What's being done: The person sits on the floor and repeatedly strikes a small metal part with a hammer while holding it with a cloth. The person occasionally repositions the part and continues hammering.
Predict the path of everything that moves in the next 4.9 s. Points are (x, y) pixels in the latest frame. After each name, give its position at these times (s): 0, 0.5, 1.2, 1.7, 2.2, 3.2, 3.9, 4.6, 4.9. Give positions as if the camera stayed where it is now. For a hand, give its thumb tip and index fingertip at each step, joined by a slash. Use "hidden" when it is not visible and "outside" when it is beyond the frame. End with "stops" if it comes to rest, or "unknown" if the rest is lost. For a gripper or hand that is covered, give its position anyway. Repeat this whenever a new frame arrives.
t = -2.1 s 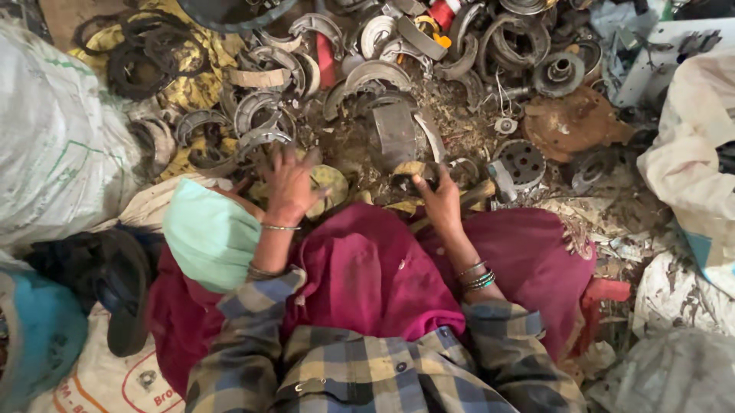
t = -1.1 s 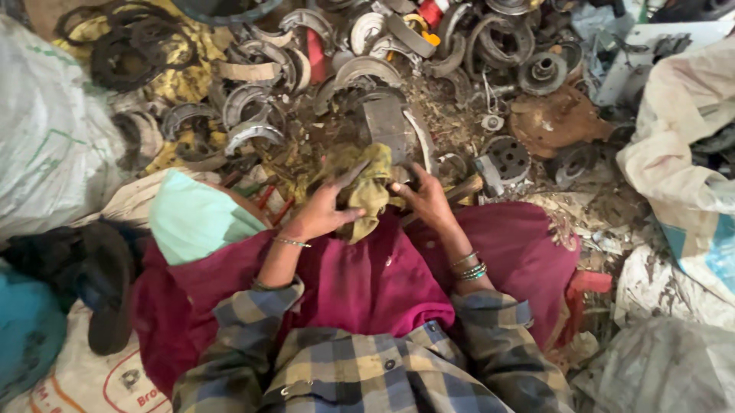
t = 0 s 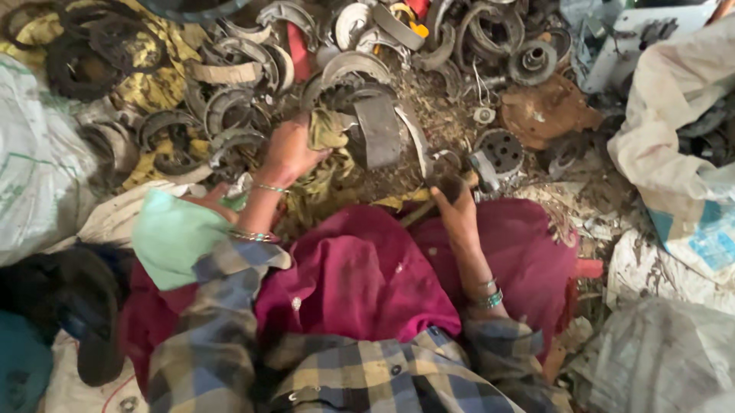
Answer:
wooden-handled hammer: (434, 203) (451, 195) (457, 205) (389, 150) (388, 160) (434, 25) (403, 80) (376, 162) (382, 151)
olive-yellow cloth rag: (326, 149) (346, 153) (352, 149) (361, 158) (362, 159) (354, 153) stops
small round metal part: (345, 120) (361, 127) (363, 123) hidden hidden (369, 128) stops
left hand: (333, 155)/(316, 127) (353, 150)/(335, 120) (356, 146)/(340, 132) (362, 151)/(348, 143) (360, 146)/(350, 144) (361, 151)/(340, 118) (361, 149)/(344, 129) (358, 148)/(346, 146) (358, 148)/(343, 136)
right hand: (437, 188)/(448, 173) (460, 202)/(457, 195) (468, 182)/(467, 183) (389, 173)/(415, 142) (387, 177)/(414, 153) (449, 31)/(453, 29) (401, 78)/(412, 74) (386, 172)/(405, 150) (402, 163)/(419, 149)

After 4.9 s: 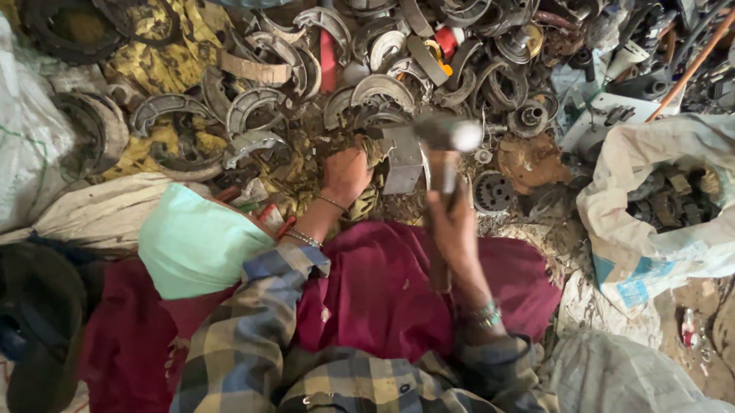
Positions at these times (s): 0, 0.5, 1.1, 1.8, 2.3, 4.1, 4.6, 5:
wooden-handled hammer: (442, 184) (424, 174) (416, 171) (424, 170) (523, 156) (612, 113) (468, 148) (452, 171)
small round metal part: (386, 148) hidden hidden hidden (377, 149) (372, 150) (367, 149) (366, 151)
left hand: (371, 169)/(358, 155) (365, 165)/(356, 156) (361, 166)/(355, 161) (357, 156)/(348, 146) (356, 161)/(349, 145) (348, 158)/(340, 142) (345, 161)/(339, 142) (343, 162)/(337, 143)
right hand: (438, 195)/(451, 185) (415, 179)/(429, 174) (422, 182)/(441, 171) (423, 182)/(440, 180) (459, 159)/(476, 144) (571, 149)/(547, 136) (470, 162)/(469, 169) (409, 179)/(428, 162)

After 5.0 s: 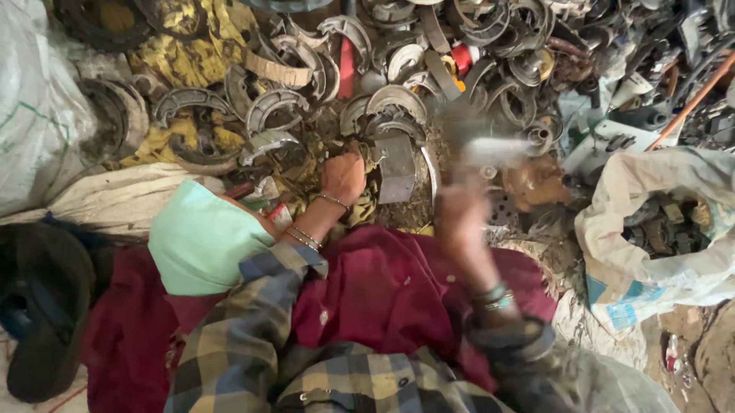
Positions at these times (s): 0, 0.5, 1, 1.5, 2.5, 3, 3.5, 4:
wooden-handled hammer: (465, 178) (640, 141) (509, 142) (439, 168) (629, 130) (498, 146) (427, 169) (427, 174)
left hand: (354, 164)/(349, 146) (352, 162)/(345, 142) (352, 163)/(346, 145) (349, 165)/(344, 147) (345, 162)/(337, 142) (347, 168)/(338, 143) (343, 166)/(337, 136) (347, 163)/(341, 155)
right hand: (424, 183)/(442, 168) (572, 158)/(541, 148) (510, 161)/(501, 160) (438, 179)/(448, 176) (588, 188)/(578, 153) (498, 166)/(500, 157) (426, 177)/(437, 177) (421, 176)/(438, 167)

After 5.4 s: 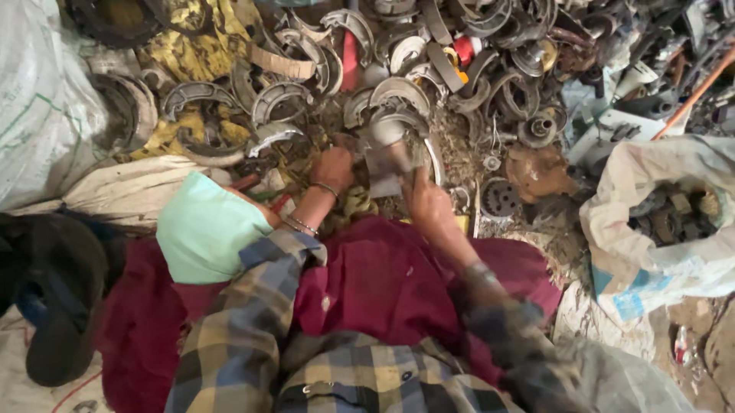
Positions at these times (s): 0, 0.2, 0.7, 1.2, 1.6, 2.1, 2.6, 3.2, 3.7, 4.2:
wooden-handled hammer: (401, 164) (444, 160) (393, 155) (607, 121) (425, 161) (418, 164) (463, 235) (468, 213) stops
olive-yellow cloth rag: (356, 184) (352, 180) (350, 182) (350, 186) (348, 184) (352, 186) (350, 182) (354, 177) (385, 165) (368, 173)
small round metal part: hidden (361, 139) (360, 143) (360, 146) (359, 140) (360, 138) (361, 137) (366, 137) (392, 135) (383, 139)
grey metal anvil block: (384, 169) (384, 169) (384, 169) (384, 169) (384, 169) (384, 169) (384, 169) (393, 136) (413, 126) (412, 140)
left hand: (345, 166)/(335, 134) (343, 162)/(333, 128) (343, 162)/(339, 144) (343, 166)/(333, 134) (341, 160)/(337, 138) (343, 160)/(339, 131) (348, 161)/(332, 124) (350, 138)/(347, 147) (381, 164)/(362, 129) (361, 148)/(360, 140)
right hand: (427, 174)/(427, 157) (452, 168)/(451, 174) (425, 170)/(419, 159) (483, 153)/(480, 144) (434, 170)/(439, 175) (437, 180)/(455, 171) (455, 219)/(454, 234) (363, 162)/(413, 136) (405, 158)/(429, 114) (385, 163)/(431, 150)

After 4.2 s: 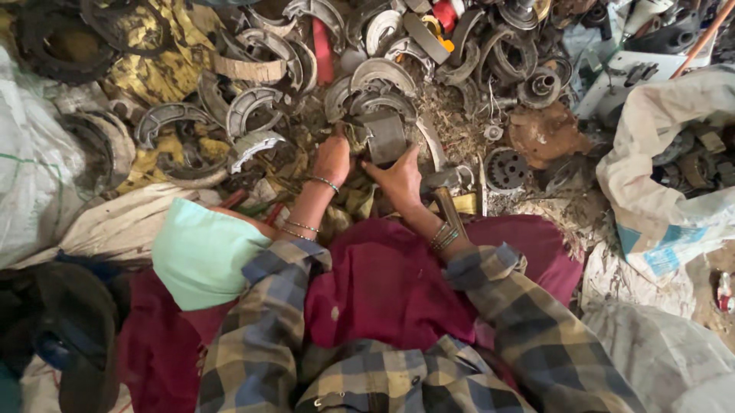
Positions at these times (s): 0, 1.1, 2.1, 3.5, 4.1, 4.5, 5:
wooden-handled hammer: (449, 211) (439, 222) (493, 162) (386, 183) (383, 178) (512, 142) (426, 177)
olive-yellow cloth rag: (353, 172) (351, 174) (351, 175) (348, 181) (345, 184) (341, 187) (344, 190)
small round metal part: (363, 134) (360, 147) (361, 149) hidden hidden (354, 147) (350, 147)
grey metal anvil block: (386, 137) (367, 154) stops
left hand: (341, 148)/(339, 139) (343, 165)/(332, 144) (337, 158)/(331, 140) (337, 166)/(330, 145) (332, 155)/(328, 149) (327, 158)/(321, 136) (331, 152)/(328, 151)
right hand: (363, 163)/(411, 142) (426, 223)/(437, 215) (452, 184)/(468, 164) (402, 187)/(416, 181) (406, 193)/(403, 184) (502, 169)/(497, 153) (423, 175)/(432, 177)

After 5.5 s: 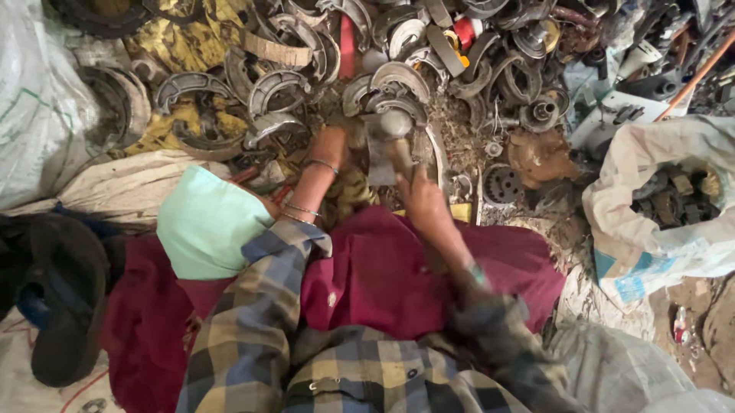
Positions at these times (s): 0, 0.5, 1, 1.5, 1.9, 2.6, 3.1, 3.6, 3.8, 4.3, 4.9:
wooden-handled hammer: (402, 161) (448, 203) (450, 200) (427, 234) (426, 250) stops
olive-yellow cloth rag: (348, 178) (347, 185) (346, 181) (359, 225) (369, 230) (349, 221) (304, 186) (327, 181) (328, 184) (334, 189) (434, 209)
small round metal part: (364, 141) (360, 140) (380, 160) (402, 185) (424, 208) (532, 182) (473, 175) hidden hidden hidden (341, 142)
left hand: (342, 150)/(339, 146) (352, 148)/(340, 139) (349, 167)/(335, 156) (370, 220)/(362, 205) (378, 225)/(384, 210) (350, 220)/(354, 203) (295, 186)/(283, 173) (300, 170)/(298, 165) (315, 173)/(308, 164) (340, 184)/(333, 164) (362, 159)/(355, 144)
right hand: (421, 174)/(426, 178) (452, 186)/(445, 196) (459, 191)/(445, 201) (425, 209)/(429, 193) (429, 219)/(433, 200) (535, 180)/(537, 176) (463, 179)/(467, 173) (366, 132)/(359, 116) (358, 114)/(352, 97) (356, 200)/(362, 129) (449, 207)/(466, 186)

